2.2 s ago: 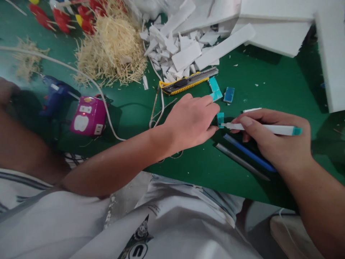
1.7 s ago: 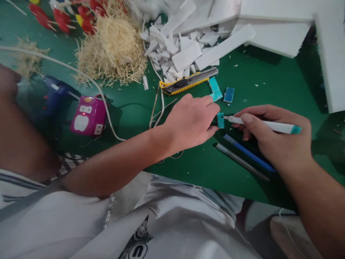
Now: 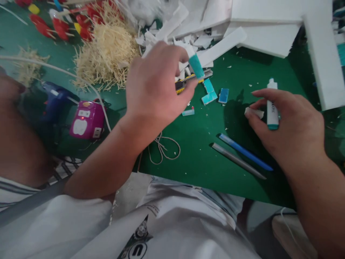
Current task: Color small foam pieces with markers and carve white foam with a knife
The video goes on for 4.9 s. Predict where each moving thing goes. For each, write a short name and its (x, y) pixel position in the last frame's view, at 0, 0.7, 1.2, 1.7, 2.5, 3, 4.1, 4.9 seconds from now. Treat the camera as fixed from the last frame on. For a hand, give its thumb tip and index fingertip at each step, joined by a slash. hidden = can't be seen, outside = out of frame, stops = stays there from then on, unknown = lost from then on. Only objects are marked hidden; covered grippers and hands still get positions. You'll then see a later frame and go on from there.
white marker with teal end: (272, 105) (301, 108) (278, 104) (275, 107) (286, 112) (284, 122) (267, 120) (266, 121)
teal rectangular foam piece: (196, 66) (241, 104) stops
small white foam piece, partly teal: (254, 113) (251, 113) (247, 113) (251, 113) (227, 127) (217, 117) stops
left hand: (190, 76)/(185, 65) (189, 108)/(186, 111) (207, 125)/(195, 126) (216, 127)/(206, 126) (218, 127)/(216, 119) (209, 118)/(208, 117) stops
right hand: (248, 111)/(247, 97) (301, 90)/(268, 86) (245, 113)/(251, 101) (249, 116)/(249, 104) (275, 103)/(261, 89) (255, 108)/(249, 109) (243, 110)/(242, 118) (241, 111)/(241, 119)

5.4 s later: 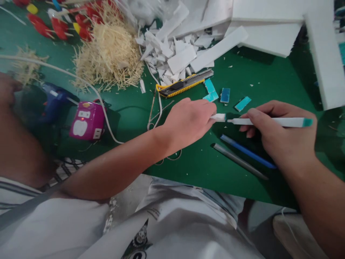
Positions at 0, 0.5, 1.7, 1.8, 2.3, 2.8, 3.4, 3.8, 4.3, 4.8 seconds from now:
white marker with teal end: (271, 122) (264, 116) (249, 116) (249, 116) (243, 117) (242, 119) (245, 117) (244, 118) stops
right hand: (244, 112)/(244, 120) (238, 117)/(234, 110) (233, 118)/(223, 110) (232, 118)/(223, 110) (232, 119)/(219, 113) (231, 120)/(219, 116) (233, 120)/(218, 114) (234, 120)/(219, 117) (235, 124)/(221, 119) (235, 124)/(221, 119)

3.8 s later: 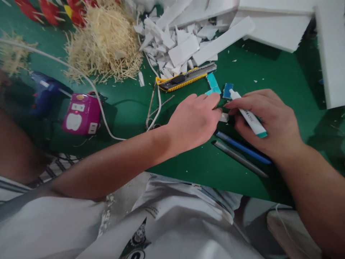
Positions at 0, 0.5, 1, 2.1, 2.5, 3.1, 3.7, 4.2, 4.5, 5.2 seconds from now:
white marker with teal end: (249, 114) (246, 118) (248, 117) (247, 115) (245, 115) (288, 102) (296, 97) (303, 104) (293, 114) (284, 117)
left hand: (212, 114)/(211, 119) (213, 114)/(210, 120) (213, 114)/(211, 120) (214, 113)/(212, 119) (213, 114)/(211, 119) (213, 113)/(208, 119) (211, 114)/(209, 119) (218, 113)/(220, 112) (233, 107)/(235, 108) (234, 108)/(238, 113)
right hand: (237, 117)/(223, 112) (238, 120)/(224, 115) (238, 121)/(225, 115) (232, 119)/(225, 111) (235, 120)/(225, 113) (246, 108)/(259, 91) (253, 101)/(264, 84) (243, 103)/(268, 95) (240, 109)/(263, 98) (237, 114)/(256, 107)

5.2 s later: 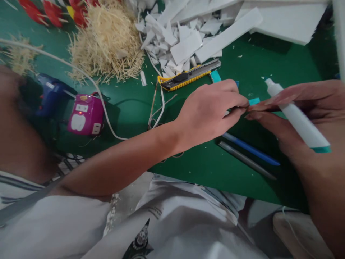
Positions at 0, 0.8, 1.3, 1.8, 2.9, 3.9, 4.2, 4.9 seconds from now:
white marker with teal end: (296, 117) (316, 91) hidden hidden (283, 120) (284, 121) (286, 119) (278, 118)
left hand: (239, 107)/(244, 112) (223, 102)/(219, 101) (216, 114)/(215, 113) stops
right hand: (243, 114)/(264, 106) outside/(286, 89) unknown

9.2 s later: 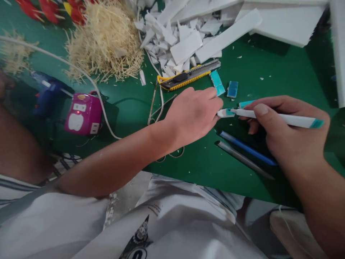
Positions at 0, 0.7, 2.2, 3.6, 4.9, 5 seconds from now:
white marker with teal end: (277, 117) (274, 118) (269, 119) (294, 120) (273, 121) (274, 122)
small white foam piece, partly teal: (226, 113) (226, 113) (225, 113) (215, 120) (221, 115) (221, 115)
left hand: (216, 112)/(213, 114) (216, 112)/(213, 115) (214, 111)/(211, 115) (203, 120)/(207, 115) (210, 115)/(209, 114) (210, 115)/(209, 113)
right hand: (248, 107)/(244, 110) (247, 107)/(242, 113) (240, 108)/(240, 115) (263, 106)/(253, 113) (244, 109)/(242, 116) (244, 109)/(242, 117)

